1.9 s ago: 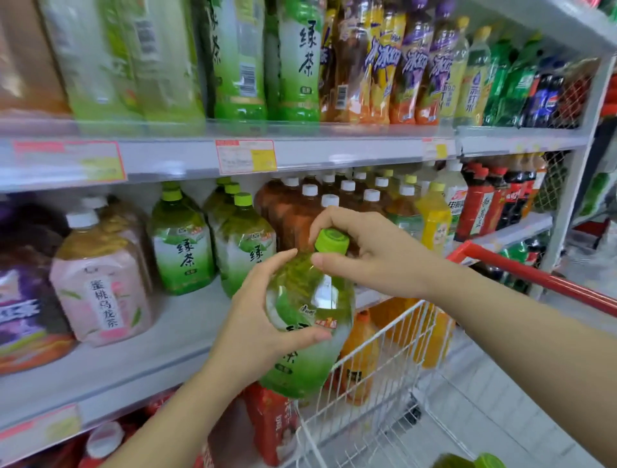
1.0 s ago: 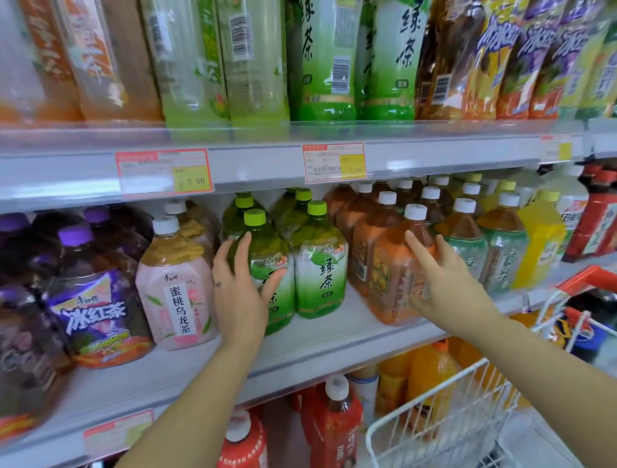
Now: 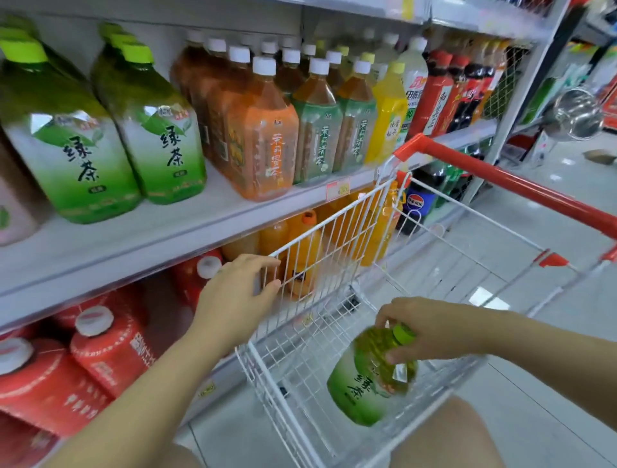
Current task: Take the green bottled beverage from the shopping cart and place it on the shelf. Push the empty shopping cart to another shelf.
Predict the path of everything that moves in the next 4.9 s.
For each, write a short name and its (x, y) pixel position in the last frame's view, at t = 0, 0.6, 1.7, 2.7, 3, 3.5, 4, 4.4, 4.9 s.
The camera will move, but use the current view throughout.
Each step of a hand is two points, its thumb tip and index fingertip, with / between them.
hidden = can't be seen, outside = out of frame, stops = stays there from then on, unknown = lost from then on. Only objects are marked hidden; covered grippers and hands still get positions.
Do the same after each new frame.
large green tea bottle with green cap: (371, 376) (339, 231) (141, 166) (169, 196) stops
white wire shopping cart with red handle: (405, 299) (405, 299) (405, 299) (419, 295) (500, 329) outside outside hidden hidden
left hand: (280, 276)/(283, 257) (293, 240)/(277, 181) (171, 179)/(88, 121) (350, 245)/(334, 207) (402, 272)/(397, 229) outside unknown
right hand: (382, 358)/(373, 329) (338, 177)/(349, 166) (251, 175)/(239, 138) (541, 233)/(536, 210) outside unknown

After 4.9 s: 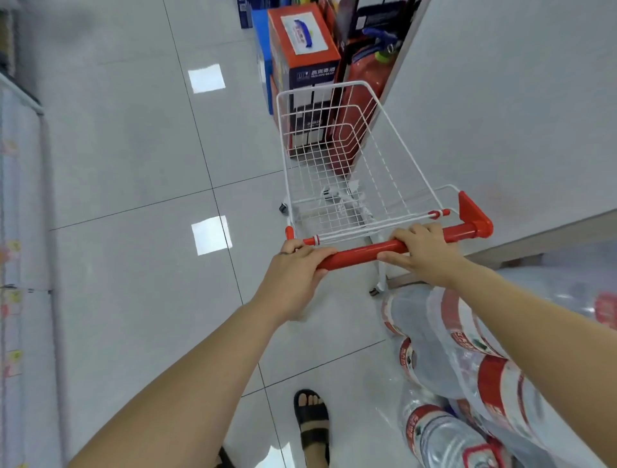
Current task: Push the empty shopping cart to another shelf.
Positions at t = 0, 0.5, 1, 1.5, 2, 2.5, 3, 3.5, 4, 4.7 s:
left hand: (325, 264)/(336, 242) (278, 305)/(283, 272) unknown
right hand: (375, 252)/(390, 247) (336, 287)/(332, 265) outside unknown

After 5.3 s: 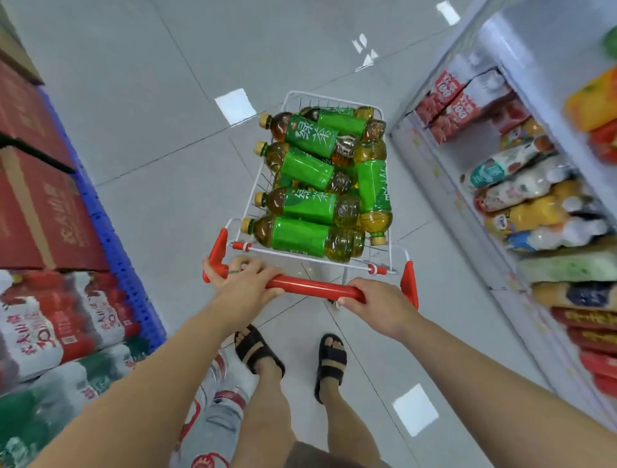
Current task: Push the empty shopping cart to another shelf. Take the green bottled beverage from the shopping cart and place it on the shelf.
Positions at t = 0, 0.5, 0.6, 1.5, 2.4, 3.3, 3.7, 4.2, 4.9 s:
white wire shopping cart with red handle: (318, 203) (444, 232) (461, 239) (530, 263) (516, 269) stops
slim green tea bottle with yellow cap: (301, 237) (301, 237) (301, 237) (301, 237) (456, 281) (462, 219) (497, 209) (546, 73) outside
slim green tea bottle with yellow cap: (372, 188) (372, 188) (372, 188) (372, 188) (372, 188) (555, 302) (610, 287) outside outside
left hand: (284, 280)/(286, 266) (404, 279)/(403, 273) (424, 280)/(422, 275) (496, 265)/(488, 269) (509, 241)/(509, 239) (577, 211)/(550, 210) outside/(599, 196) outside outside
right hand: (337, 295)/(342, 293) (446, 320)/(439, 308) (462, 326)/(455, 312) (527, 333)/(519, 325) (544, 280)/(532, 298) (561, 284)/(577, 303) outside outside outside

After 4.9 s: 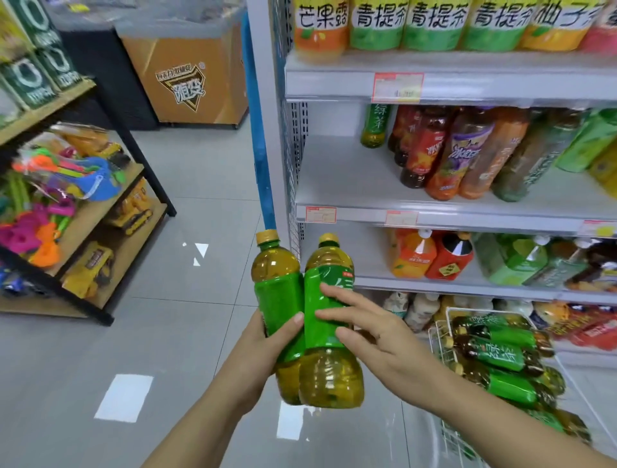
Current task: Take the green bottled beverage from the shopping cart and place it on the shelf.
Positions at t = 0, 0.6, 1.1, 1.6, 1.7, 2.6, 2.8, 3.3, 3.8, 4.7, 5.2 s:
slim green tea bottle with yellow cap: (281, 314) (337, 231) (335, 149) (333, 151) (332, 148) (333, 159) (330, 155) (325, 119) (326, 109) hidden hidden
slim green tea bottle with yellow cap: (330, 318) (374, 218) (367, 154) (381, 153) (381, 151) (367, 157) (363, 154) (355, 117) (354, 109) hidden hidden
slim green tea bottle with yellow cap: (499, 355) (499, 355) (499, 355) (499, 355) (499, 355) (499, 355) (499, 355) (499, 355) (499, 355) (499, 355) (488, 349)
left hand: (305, 318)/(301, 296) (346, 235)/(344, 222) (344, 138)/(331, 138) (348, 155)/(318, 133) (347, 155)/(322, 129) (342, 183)/(321, 165) (347, 173)/(316, 162) (332, 150)/(319, 137) (332, 149)/(332, 139) (439, 333)/(449, 335) (461, 346)/(462, 337)
right hand: (339, 326)/(309, 311) (368, 227)/(373, 194) (359, 166)/(373, 137) (370, 164)/(394, 130) (371, 161)/(391, 129) (357, 179)/(368, 153) (355, 175)/(367, 149) (348, 142)/(361, 129) (351, 150)/(343, 132) (525, 373)/(518, 362) (491, 360)/(490, 328)

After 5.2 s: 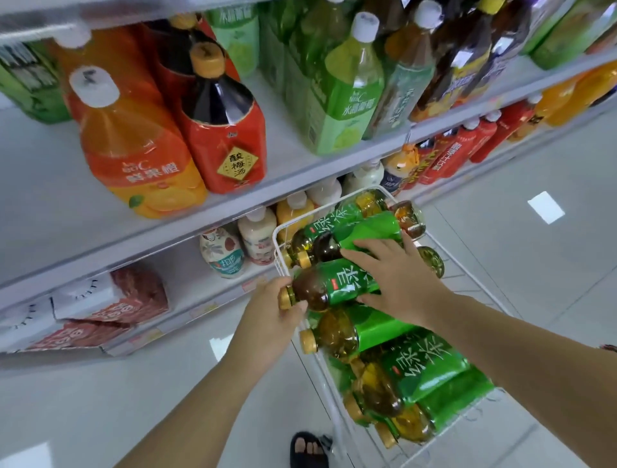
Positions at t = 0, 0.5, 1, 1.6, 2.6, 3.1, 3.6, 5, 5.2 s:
slim green tea bottle with yellow cap: (345, 281) (451, 235) (508, 254) (471, 259) (447, 261) (412, 269) hidden outside outside
slim green tea bottle with yellow cap: (366, 234) (366, 234) (366, 241) (382, 257) (351, 224) (331, 252) hidden hidden hidden
left hand: (305, 299)/(303, 278) (346, 228)/(342, 213) (341, 276)/(325, 232) (352, 285)/(355, 253) (382, 213)/(335, 164) (361, 268)/(338, 226) unknown
right hand: (354, 293)/(339, 240) (429, 259)/(445, 220) (488, 252)/(514, 242) (446, 274)/(486, 242) (430, 275)/(458, 245) (386, 285)/(429, 252) unknown

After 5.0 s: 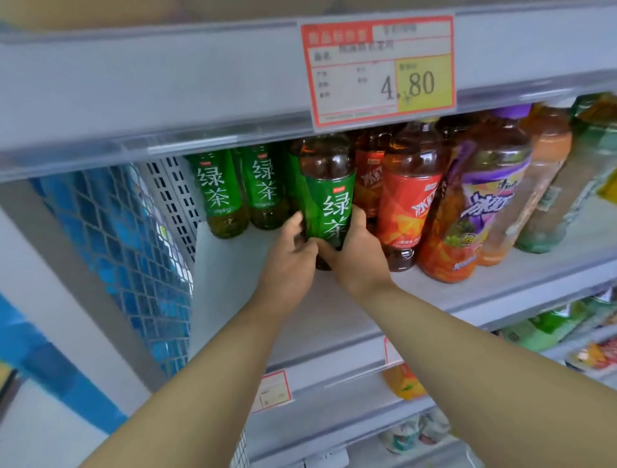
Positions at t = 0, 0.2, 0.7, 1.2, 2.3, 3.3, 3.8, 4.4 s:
slim green tea bottle with yellow cap: (328, 201) (327, 198) (319, 219) (319, 219) (319, 219) (319, 219) (319, 219) hidden
slim green tea bottle with yellow cap: outside outside outside outside outside outside (320, 270) (316, 269)
slim green tea bottle with yellow cap: outside outside outside outside outside (541, 448) (209, 265) (246, 266)
left hand: (311, 239)/(306, 204) (323, 253)/(315, 212) outside outside outside outside (253, 266)/(155, 169) (260, 274)/(214, 225)
right hand: (311, 240)/(338, 209) (335, 268)/(359, 212) outside outside outside outside (286, 313)/(327, 240) (295, 309)/(320, 247)

